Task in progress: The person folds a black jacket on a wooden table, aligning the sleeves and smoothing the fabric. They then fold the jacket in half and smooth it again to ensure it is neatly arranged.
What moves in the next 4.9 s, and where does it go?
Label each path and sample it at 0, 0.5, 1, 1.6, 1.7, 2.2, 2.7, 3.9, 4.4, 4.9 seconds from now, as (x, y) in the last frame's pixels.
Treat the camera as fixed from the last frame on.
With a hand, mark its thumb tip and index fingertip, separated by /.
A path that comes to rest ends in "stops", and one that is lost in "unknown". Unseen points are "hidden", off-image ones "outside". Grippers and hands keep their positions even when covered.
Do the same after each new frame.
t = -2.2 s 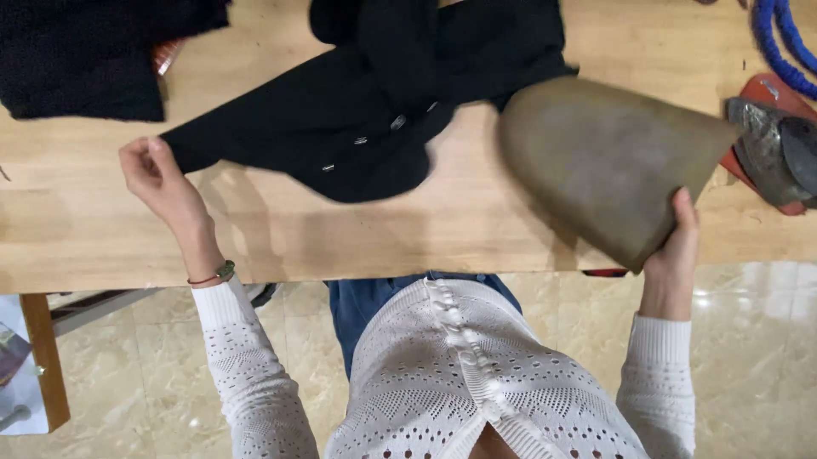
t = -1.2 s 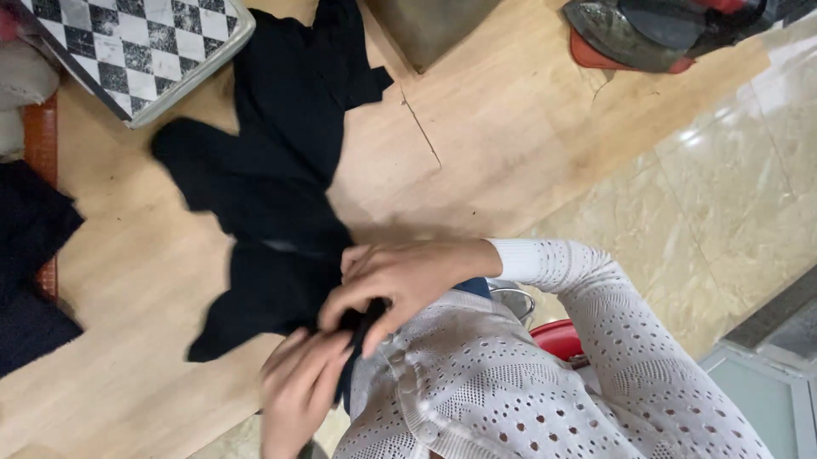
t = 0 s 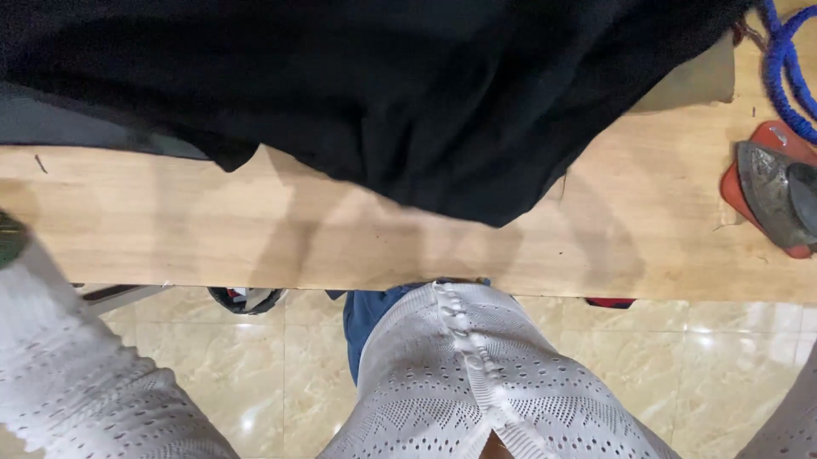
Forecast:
black buttoned jacket: hidden (420, 145) (426, 145) (465, 164) (475, 164) (467, 149) (472, 151) (449, 159) (423, 161) (446, 139)

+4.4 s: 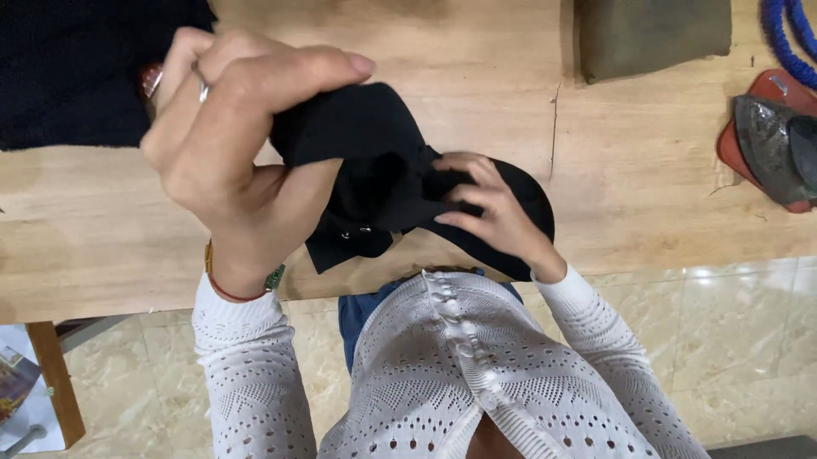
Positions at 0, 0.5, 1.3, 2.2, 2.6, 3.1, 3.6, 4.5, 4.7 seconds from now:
black buttoned jacket: (389, 179) (421, 131) (410, 115) (404, 122) stops
left hand: (321, 70)/(350, 69) (443, 49)/outside (436, 173)/(419, 171) (447, 165)/(447, 156) (458, 173)/(449, 159) (443, 173)/(442, 163) (447, 176)/(435, 161) (440, 172)/(429, 163) (441, 171)/(428, 162)
right hand: (438, 223)/(449, 211) (519, 140)/(531, 127) (514, 156)/(522, 150) (461, 168)/(455, 166) (451, 169)/(455, 168) (446, 174)/(452, 172) (454, 172)/(465, 163) (449, 178)/(454, 165) (455, 175)/(454, 165)

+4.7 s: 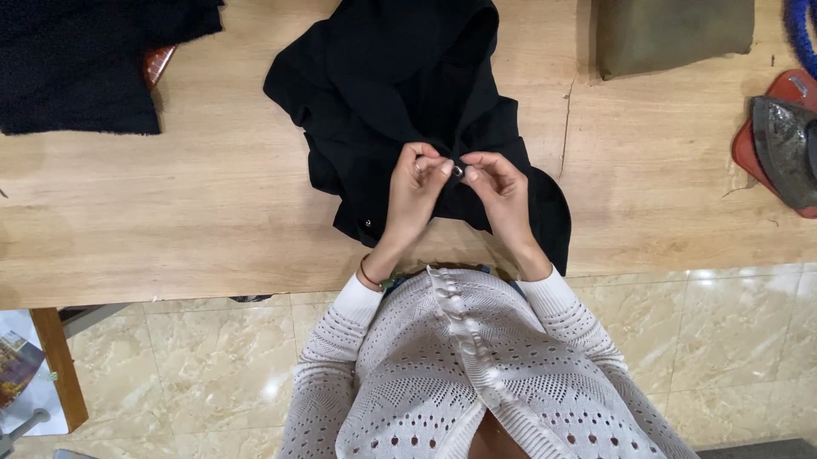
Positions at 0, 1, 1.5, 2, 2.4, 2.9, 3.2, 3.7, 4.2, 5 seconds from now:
black buttoned jacket: (411, 115) (402, 120) (417, 130) (424, 136) (428, 135) (433, 134) stops
left hand: (449, 164)/(436, 155) (398, 171)/(387, 157) (317, 210)/(316, 196) (334, 160)/(317, 145) (412, 150)/(419, 141) (414, 148)/(410, 145) (427, 153)/(423, 154) (450, 165)/(451, 159) (445, 164)/(446, 156) (436, 164)/(427, 144)
right hand: (463, 169)/(462, 159) (442, 97)/(433, 82) (536, 57)/(536, 21) outside (430, 198)/(442, 170) (471, 147)/(474, 146) (476, 162)/(481, 162) (461, 162)/(461, 156) (461, 168)/(450, 168) (450, 171)/(454, 163)

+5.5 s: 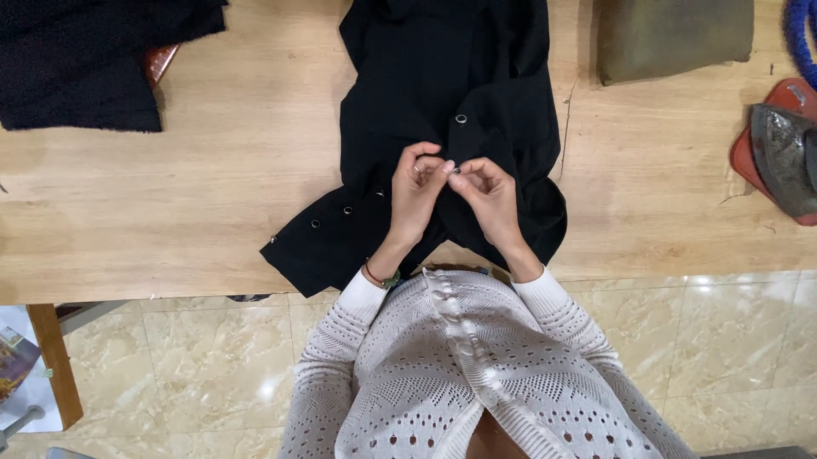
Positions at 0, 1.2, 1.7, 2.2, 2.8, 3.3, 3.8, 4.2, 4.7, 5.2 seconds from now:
black buttoned jacket: (439, 131) (438, 111) (429, 110) (433, 110) (433, 98) stops
left hand: (449, 165)/(438, 146) (429, 166)/(412, 155) (429, 194)/(430, 191) (427, 102)/(433, 93) (451, 111)/(451, 105) (454, 116)/(452, 113) (454, 121)/(451, 114) (453, 115)/(453, 111) (451, 115)/(455, 114) (453, 116)/(455, 119)
right hand: (449, 175)/(455, 171) (615, 64)/(640, 30) (470, 110)/(437, 92) (456, 126)/(457, 118) (457, 122)/(456, 115) (455, 123)/(458, 112) (452, 123)/(458, 113) (455, 128)/(460, 118) (454, 134)/(459, 125) (456, 135)/(461, 128)

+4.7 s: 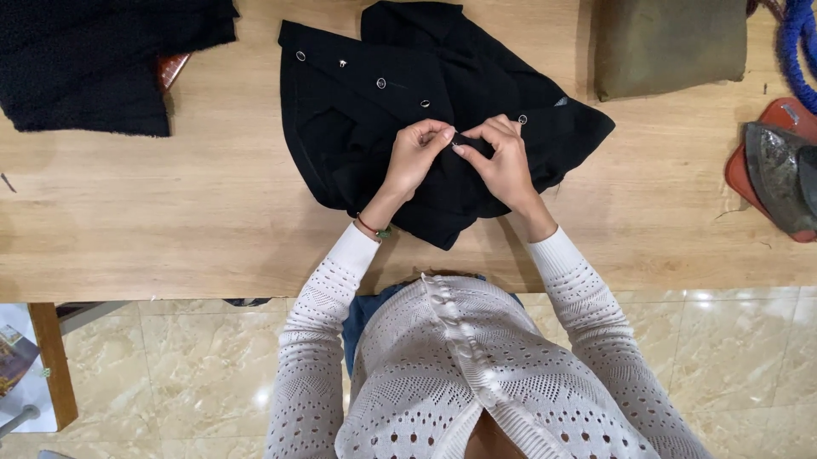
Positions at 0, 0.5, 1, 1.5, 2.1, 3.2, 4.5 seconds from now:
black buttoned jacket: (437, 115) (437, 115) (437, 118) (442, 118) (450, 118) (473, 145) (464, 166)
left hand: (453, 130)/(457, 130) (455, 131)/(457, 134) (454, 138)/(459, 148) (442, 160)/(444, 132) (288, 139)/(281, 136) (497, 163)/(501, 153) (457, 193)/(451, 189)
right hand: (456, 148)/(461, 140) (458, 149)/(463, 143) (462, 149)/(461, 149) (476, 155)/(490, 135) (664, 61)/(652, 51) (504, 183)/(508, 168) (597, 156)/(587, 181)

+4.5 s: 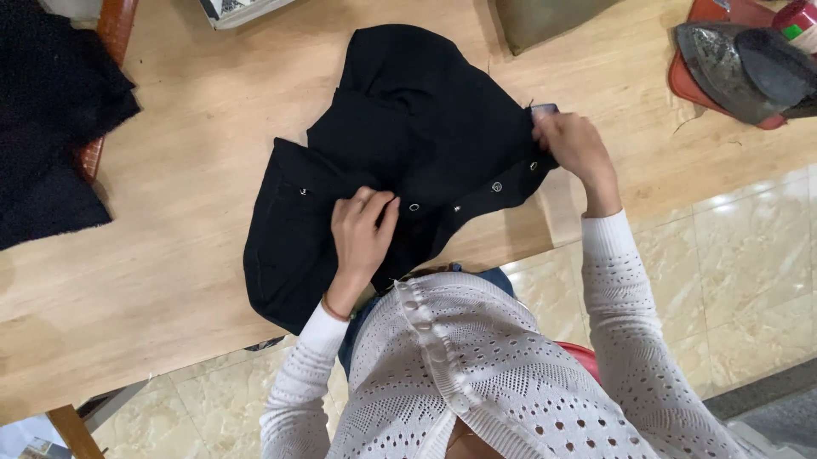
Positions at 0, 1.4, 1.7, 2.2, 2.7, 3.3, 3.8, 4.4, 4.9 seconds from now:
black buttoned jacket: (402, 166) (387, 169) (420, 151) (419, 153) (410, 159) (410, 160) (407, 161) (412, 164) (402, 157)
left hand: (398, 197)/(392, 194) (404, 190)/(404, 194) (400, 198)/(402, 195) (389, 200)/(388, 193) (384, 199)/(388, 198) (402, 208)/(395, 194) (395, 199)/(394, 195) (396, 206)/(391, 187) (379, 193)/(365, 174)
right hand: (533, 113)/(533, 141) (418, 209)/(418, 205) (428, 209)/(424, 208) (427, 203)/(420, 196) (414, 211)/(412, 199) (413, 208)/(416, 204) (422, 203)/(414, 198) (422, 212)/(419, 203) (447, 182)/(452, 176)

